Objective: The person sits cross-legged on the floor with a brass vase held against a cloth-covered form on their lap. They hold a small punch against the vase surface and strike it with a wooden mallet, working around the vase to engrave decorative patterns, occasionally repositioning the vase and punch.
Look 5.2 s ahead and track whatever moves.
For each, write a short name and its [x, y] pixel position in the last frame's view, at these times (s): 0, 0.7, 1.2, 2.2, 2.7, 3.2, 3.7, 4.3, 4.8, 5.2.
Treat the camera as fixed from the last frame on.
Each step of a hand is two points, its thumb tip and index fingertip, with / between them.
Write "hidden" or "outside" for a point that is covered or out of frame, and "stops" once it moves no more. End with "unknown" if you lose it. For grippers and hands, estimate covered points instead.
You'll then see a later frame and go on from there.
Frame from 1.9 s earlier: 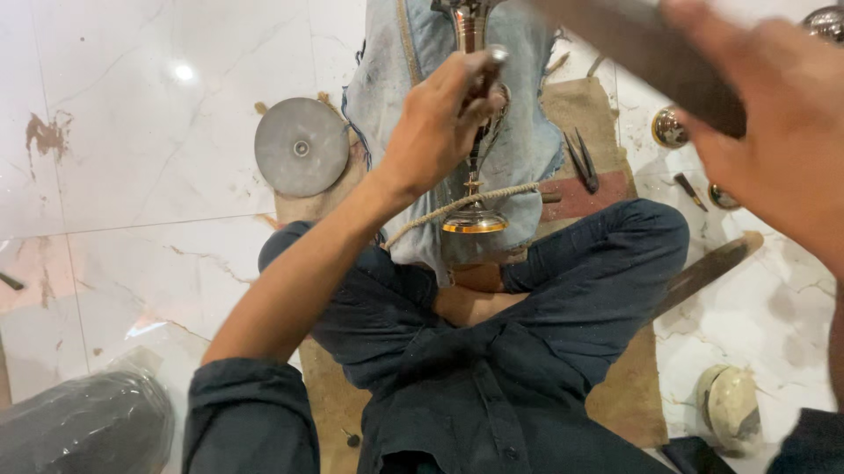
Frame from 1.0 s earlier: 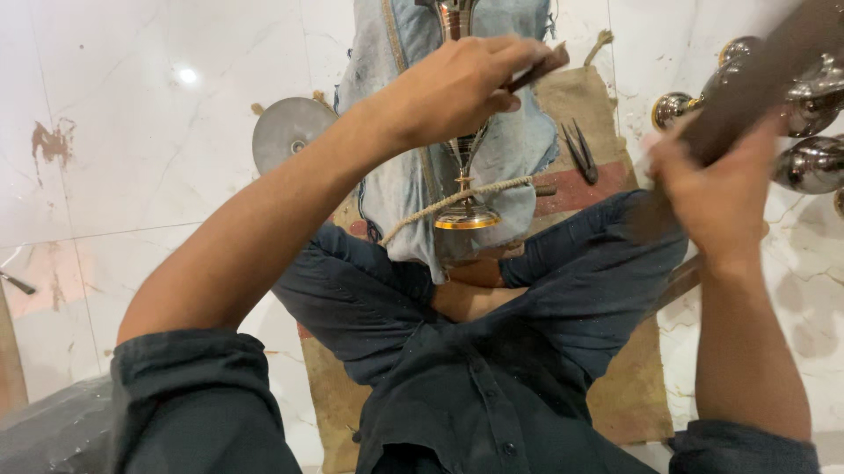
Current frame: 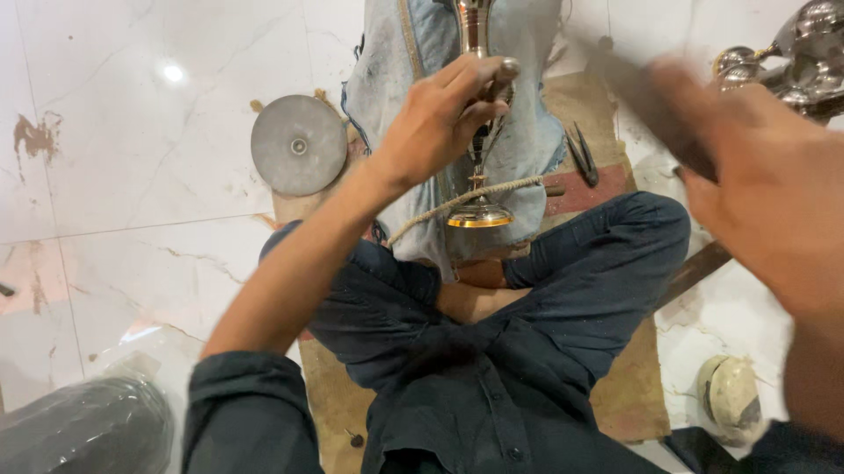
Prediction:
long dark wooden mallet: [692, 142] [656, 143] [710, 177] [741, 217] [683, 183] [716, 194] [758, 206] outside [743, 220] [668, 260]
small metal punch: [498, 82] [476, 138] [608, 89] [595, 112] [541, 78] [537, 107] [469, 165] [588, 98] [626, 135] [620, 107]
left hand: [503, 106]/[508, 68] [509, 134]/[488, 125] [602, 119]/[633, 66] [569, 139]/[628, 101] [527, 124]/[571, 65] [525, 137]/[560, 94] [500, 146]/[485, 130] [599, 116]/[608, 73] [601, 155]/[650, 122] [593, 121]/[641, 76]
right hand: [672, 143]/[732, 66] [697, 165]/[600, 106] [696, 187]/[713, 98] [663, 223]/[764, 186] [612, 226]/[677, 171] [672, 191]/[746, 119] [711, 212]/[647, 136] [835, 126]/outside [685, 244]/[752, 196] [617, 284]/[689, 241]

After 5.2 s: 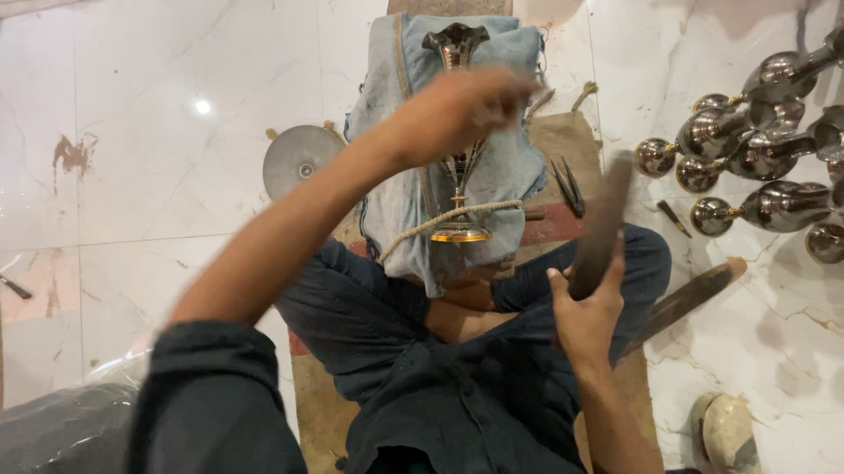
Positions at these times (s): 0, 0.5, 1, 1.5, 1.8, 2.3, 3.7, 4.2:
long dark wooden mallet: [595, 250] [474, 215] [581, 178] [550, 109] [605, 144] [583, 209] [543, 157] [479, 40]
small metal punch: [525, 108] [382, 166] [412, 126] [432, 121] [459, 120] [508, 114] [343, 87] [384, 105]
left hand: [506, 121]/[537, 83] [408, 171]/[386, 149] [436, 132]/[415, 105] [450, 131]/[438, 114] [471, 135]/[469, 107] [493, 138]/[525, 95] [381, 100]/[365, 76] [409, 107]/[388, 89]
right hand: [554, 273]/[612, 233] [430, 246]/[468, 202] [574, 192]/[554, 127] [536, 122]/[501, 20] [597, 156]/[579, 88] [544, 230]/[602, 196] [525, 182]/[554, 94] [464, 56]/outside

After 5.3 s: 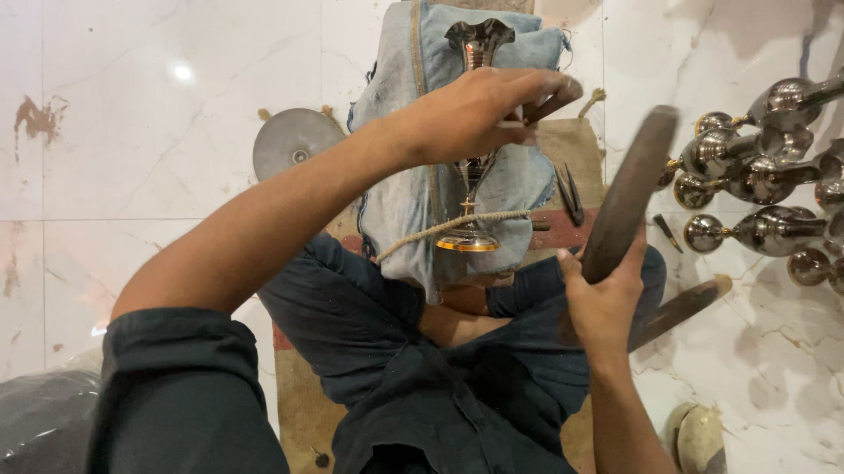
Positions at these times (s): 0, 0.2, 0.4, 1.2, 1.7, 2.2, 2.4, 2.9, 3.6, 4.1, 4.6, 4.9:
long dark wooden mallet: [616, 226] [562, 235] [679, 231] [620, 142] [568, 137] [554, 60] [599, 89] [664, 162] [596, 136] [566, 88] [571, 44] [576, 11]
small metal punch: [547, 105] [541, 131] [537, 143] [439, 114] [379, 104] [414, 101] [443, 96] [490, 94] [454, 81] [353, 88] [393, 93] [427, 69]
left hand: [533, 147]/[576, 103] [515, 154]/[562, 118] [503, 158]/[555, 133] [440, 134]/[449, 97] [406, 109]/[380, 87] [437, 110]/[420, 86] [452, 114]/[446, 80] [485, 130]/[520, 83] [448, 110]/[469, 62] [395, 99]/[374, 72] [423, 94]/[403, 85] [447, 95]/[436, 64]
right hand: [569, 254]/[638, 209] [544, 255]/[584, 200] [606, 229]/[685, 214] [573, 175]/[619, 108] [578, 156]/[509, 79] [568, 67]/outside [614, 108]/outside [577, 203]/[654, 157] [580, 150]/[620, 74] [587, 123]/[533, 28] unknown

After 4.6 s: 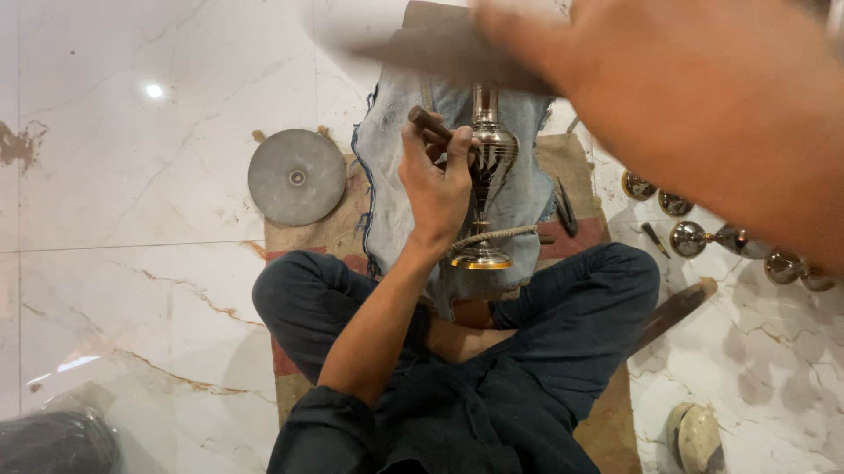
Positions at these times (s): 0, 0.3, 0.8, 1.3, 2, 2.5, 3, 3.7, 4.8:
long dark wooden mallet: [636, 94] [649, 66] [666, 187] [705, 138] [564, 38] [542, 40] [610, 82] [582, 345] [554, 375]
small metal punch: [437, 129] [471, 107] [506, 103] [507, 108] [423, 117] [440, 105] [415, 111] [333, 175] [333, 187]
left hand: [467, 130]/[446, 121] [490, 130]/[480, 102] [510, 136]/[525, 88] [503, 135]/[521, 90] [453, 129]/[433, 107] [462, 123]/[450, 102] [425, 116]/[416, 95] [352, 160]/[331, 154] [351, 172]/[333, 164]

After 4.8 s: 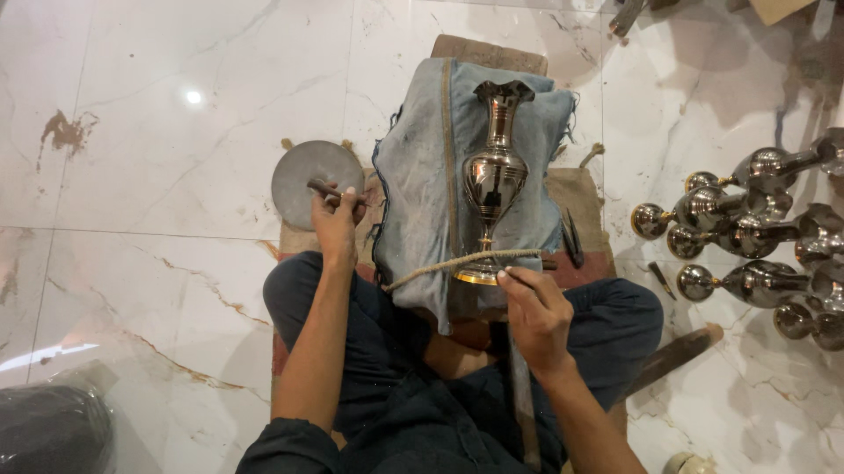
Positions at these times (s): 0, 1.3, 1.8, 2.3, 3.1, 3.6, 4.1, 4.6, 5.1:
long dark wooden mallet: [522, 395] [683, 261] [683, 210] [700, 240] [640, 265] [648, 250] [642, 176] [612, 176] [618, 159]
small metal punch: [332, 192] [529, 179] [472, 188] [525, 169] [563, 182] [544, 167] [475, 151] [447, 176] [465, 175]
left hand: [351, 179]/[336, 171] [524, 198]/[549, 174] [493, 187]/[473, 171] [524, 189]/[536, 159] [535, 197]/[576, 174] [520, 188]/[558, 161] [490, 172]/[485, 144] [480, 177]/[464, 167] [493, 175]/[473, 166]
right hand: [506, 282]/[504, 271] [648, 262]/[696, 193] [668, 206]/[571, 163] [691, 261]/[685, 184] [596, 286]/[654, 253] [613, 265]/[668, 225] [657, 203]/[626, 120] [654, 199]/[562, 122] [640, 172]/[563, 98]

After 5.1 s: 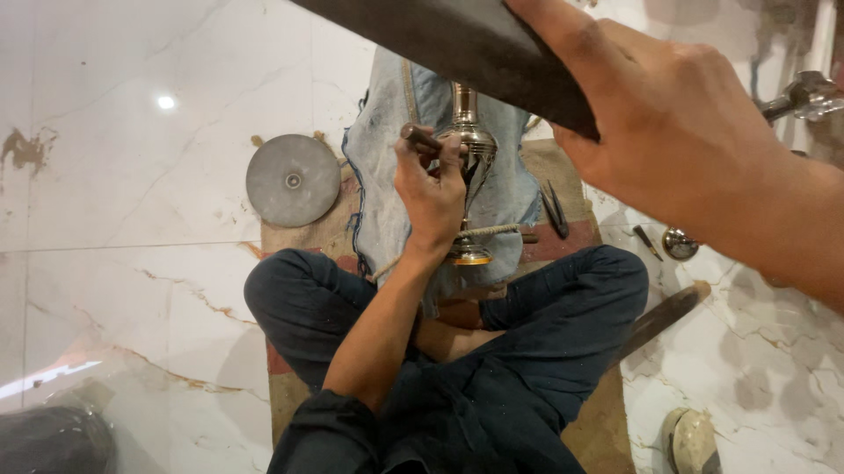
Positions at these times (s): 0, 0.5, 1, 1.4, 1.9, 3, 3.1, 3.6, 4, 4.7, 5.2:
long dark wooden mallet: [561, 92] [642, 120] [682, 186] [651, 236] [613, 228] [641, 189] [585, 193] [505, 168] [599, 221] [579, 248] [579, 252]
small metal punch: [429, 142] [460, 139] [524, 130] [542, 146] [499, 115] [443, 157] [435, 157] [413, 186] [298, 138] [342, 114] [329, 123]
left hand: [456, 139]/[436, 132] [485, 144]/[468, 139] [518, 155]/[532, 122] [519, 167]/[546, 138] [502, 143]/[517, 101] [458, 174]/[458, 147] [454, 172]/[442, 150] [439, 180]/[422, 170] [320, 137]/[291, 127] [356, 100]/[339, 96] [341, 105]/[317, 104]
right hand: [594, 113]/[506, 39] [669, 134]/[561, 74] [659, 196]/[694, 119] [607, 243]/[677, 197] [565, 268]/[620, 216] [590, 223]/[618, 141] [589, 215]/[565, 129] [564, 184]/[460, 130] [603, 246]/[585, 184] [563, 260]/[576, 249] [562, 262]/[572, 259]

